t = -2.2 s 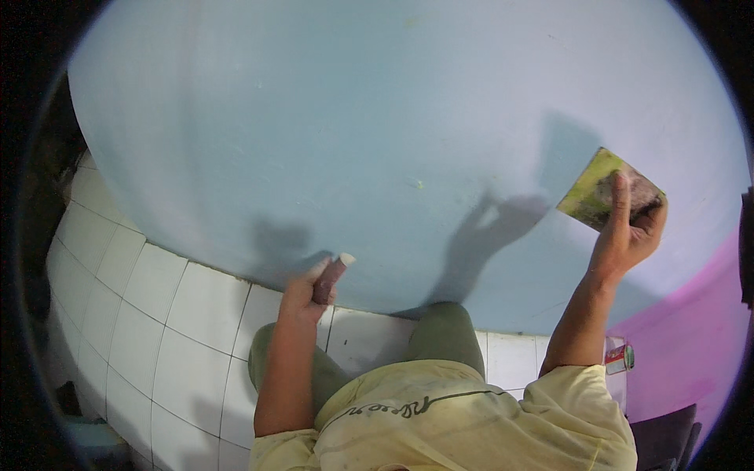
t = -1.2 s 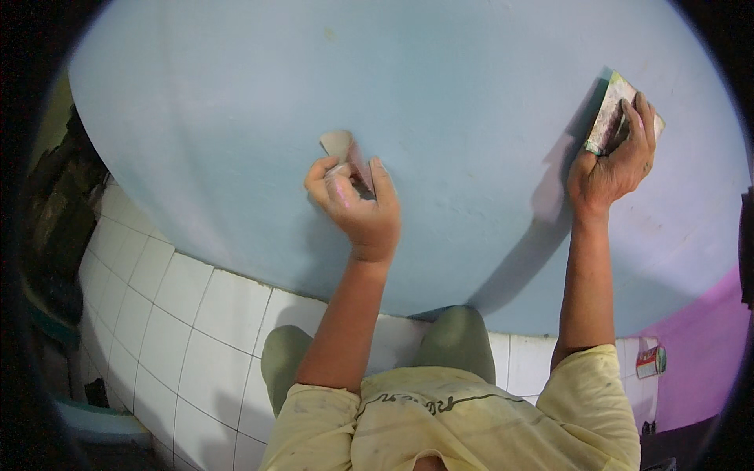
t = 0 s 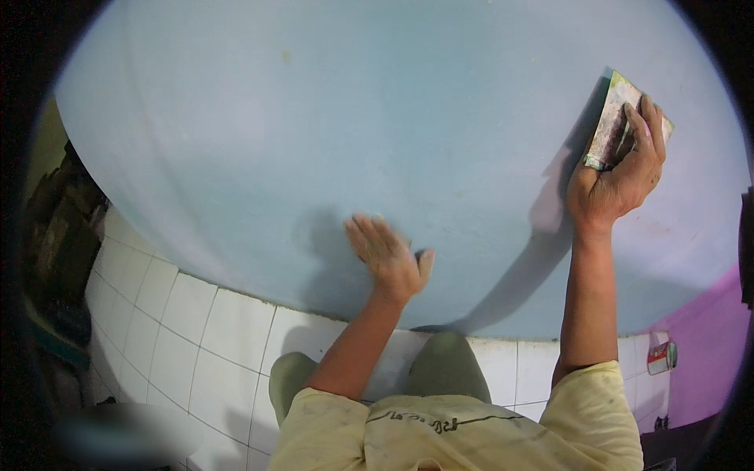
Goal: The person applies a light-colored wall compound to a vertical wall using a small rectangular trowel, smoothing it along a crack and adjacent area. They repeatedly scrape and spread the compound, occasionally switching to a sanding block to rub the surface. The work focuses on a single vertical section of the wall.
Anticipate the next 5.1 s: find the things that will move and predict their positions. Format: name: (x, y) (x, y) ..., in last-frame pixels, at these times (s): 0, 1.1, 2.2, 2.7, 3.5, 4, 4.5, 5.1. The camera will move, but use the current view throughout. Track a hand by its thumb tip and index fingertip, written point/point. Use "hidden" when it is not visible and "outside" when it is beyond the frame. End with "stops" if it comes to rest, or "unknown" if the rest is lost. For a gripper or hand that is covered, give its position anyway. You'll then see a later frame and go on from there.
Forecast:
green and white rectangular putty scraper: (624, 122) (617, 115) (619, 108) (621, 113) (628, 120) (561, 256) (615, 261) (657, 227)
small folded piece of sandpaper: hidden (410, 171) (325, 157) (315, 171) (263, 247) (245, 279) (193, 225) (339, 69)
left hand: (428, 245)/(373, 219) (450, 181)/(389, 125) (402, 133)/(384, 89) (384, 138)/(358, 95) (376, 285)/(373, 266) (249, 286)/(242, 263) (205, 232)/(184, 197) (359, 79)/(321, 29)
right hand: (606, 127)/(627, 104) (601, 118)/(626, 96) (597, 109)/(622, 87) (603, 116)/(624, 93) (597, 112)/(627, 97) (547, 265)/(557, 240) (608, 259)/(631, 248) (644, 235)/(668, 221)

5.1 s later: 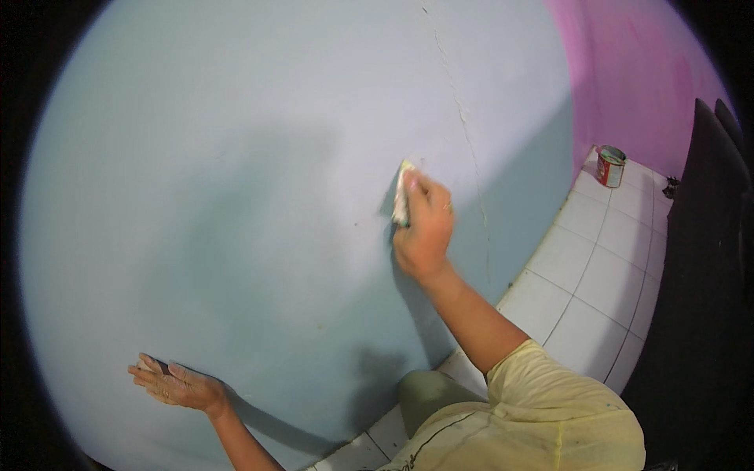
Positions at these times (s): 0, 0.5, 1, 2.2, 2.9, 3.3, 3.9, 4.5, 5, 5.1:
green and white rectangular putty scraper: (406, 195) (377, 280) (357, 232) (459, 219) (484, 318) (493, 313) (496, 267) (491, 264) (477, 258) (482, 251)
right hand: (406, 214)/(407, 179) (377, 289)/(369, 262) (358, 253)/(357, 213) (454, 228)/(460, 208) (492, 312)/(487, 317) (497, 303)/(502, 325) (498, 252)/(511, 272) (491, 249)/(506, 268) (476, 244)/(493, 262) (479, 238)/(496, 254)

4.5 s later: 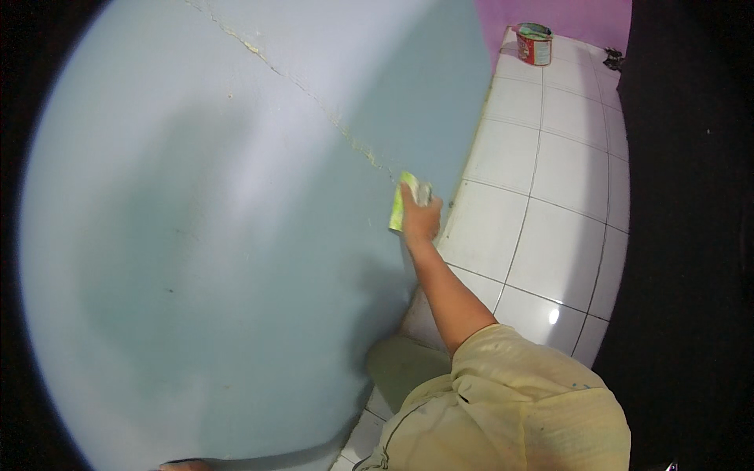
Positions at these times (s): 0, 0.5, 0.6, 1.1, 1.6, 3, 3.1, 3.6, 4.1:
green and white rectangular putty scraper: (409, 201) (388, 201) (390, 193) (405, 209) (374, 188) (380, 209) (375, 210) (401, 198) (385, 218)
right hand: (401, 186)/(431, 198) (379, 187)/(413, 195) (378, 180)/(411, 188) (399, 195)/(428, 211) (361, 172)/(401, 178) (386, 223)/(372, 199) (387, 216)/(376, 188) (399, 196)/(404, 189) (390, 226)/(395, 211)

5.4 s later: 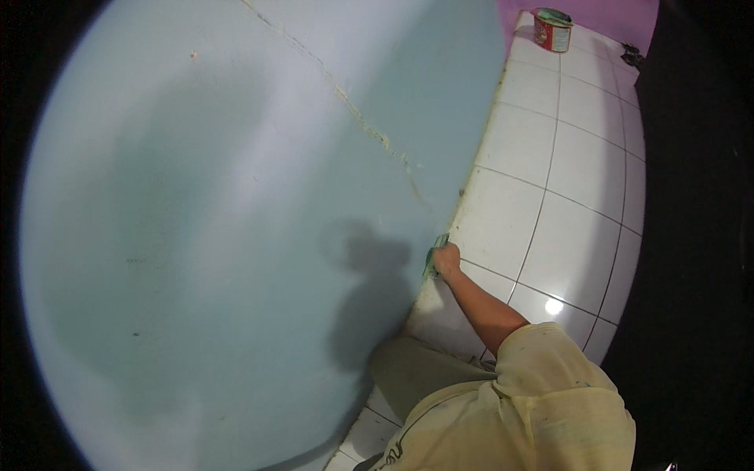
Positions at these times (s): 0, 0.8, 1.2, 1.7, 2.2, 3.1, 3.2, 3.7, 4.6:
green and white rectangular putty scraper: (436, 254) (471, 197) (467, 199) (457, 206) (449, 236) (432, 256) (438, 269) (430, 269) (445, 267)
left hand: outside outside outside outside (164, 459)/outside outside outside stops
right hand: (438, 249)/(441, 250) (473, 186)/(480, 184) (470, 186)/(476, 185) (459, 191)/(465, 192) (453, 223)/(458, 221) (436, 248)/(443, 244) (439, 259)/(444, 256) (436, 260)/(441, 256) (445, 288)/(441, 283)

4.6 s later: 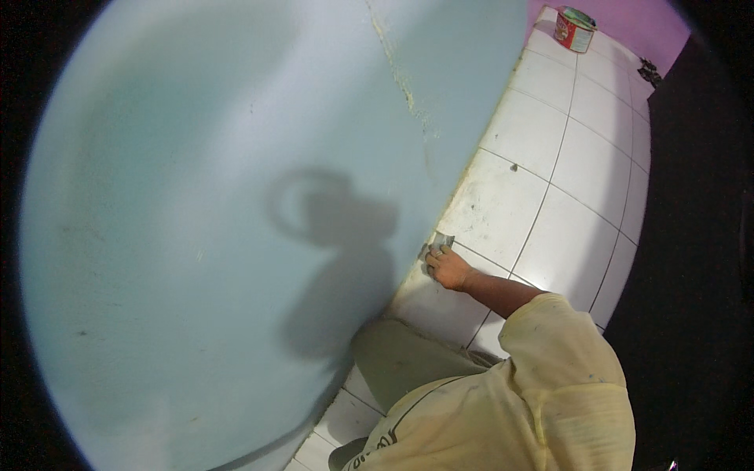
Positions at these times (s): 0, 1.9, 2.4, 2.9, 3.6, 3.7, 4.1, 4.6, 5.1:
green and white rectangular putty scraper: (437, 250) (416, 191) (430, 144) (430, 165) (430, 221) (430, 220) (454, 191) (464, 156) (421, 132)
right hand: (436, 272)/(431, 266) (414, 200)/(418, 177) (427, 152)/(442, 139) (429, 173)/(439, 159) (436, 207)/(438, 209) (436, 204)/(439, 205) (449, 185)/(453, 169) (466, 134)/(468, 135) (434, 107)/(459, 129)

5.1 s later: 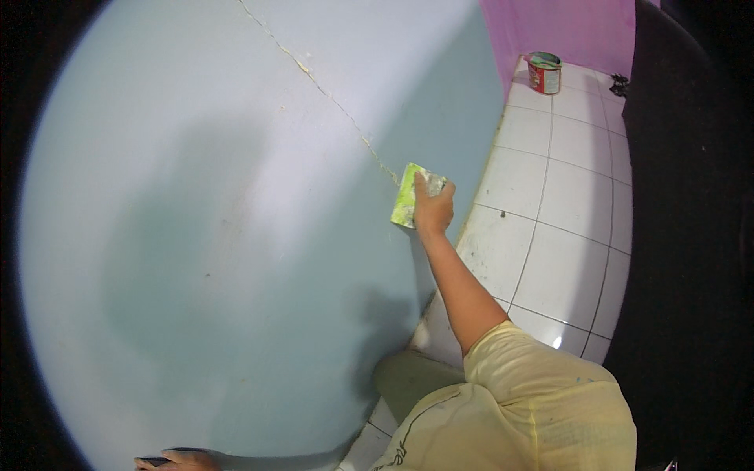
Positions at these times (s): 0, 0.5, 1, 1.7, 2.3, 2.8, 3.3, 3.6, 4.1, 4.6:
green and white rectangular putty scraper: (416, 197) (412, 184) (403, 155) (374, 98) (333, 61) (334, 34) (248, 56) (269, 48) (420, 142) (360, 142)
right hand: (421, 178)/(445, 190) (410, 161)/(440, 173) (400, 132)/(432, 139) (365, 72)/(401, 78) (317, 34)/(356, 37) (317, 8)/(365, 14) (221, 33)/(282, 13) (238, 31)/(297, 19) (414, 154)/(424, 145) (358, 155)/(346, 128)

